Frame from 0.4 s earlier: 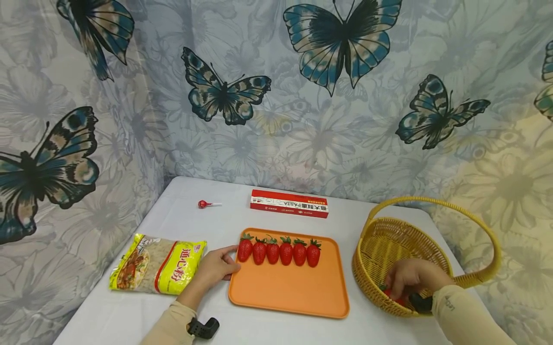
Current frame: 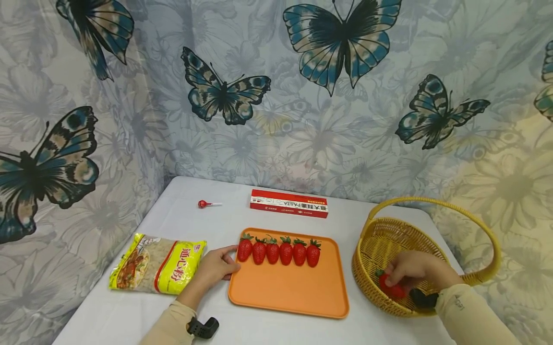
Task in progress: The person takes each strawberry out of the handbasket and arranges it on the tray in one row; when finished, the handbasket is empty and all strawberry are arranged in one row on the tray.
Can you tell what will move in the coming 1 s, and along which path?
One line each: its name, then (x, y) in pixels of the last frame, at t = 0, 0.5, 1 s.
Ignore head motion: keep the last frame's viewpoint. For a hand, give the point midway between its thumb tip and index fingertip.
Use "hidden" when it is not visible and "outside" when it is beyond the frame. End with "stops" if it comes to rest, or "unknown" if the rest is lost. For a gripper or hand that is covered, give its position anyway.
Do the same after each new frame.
red strawberry with green leaves: (392, 287) (352, 258) (330, 257)
right hand: (398, 283) (358, 252) (344, 250)

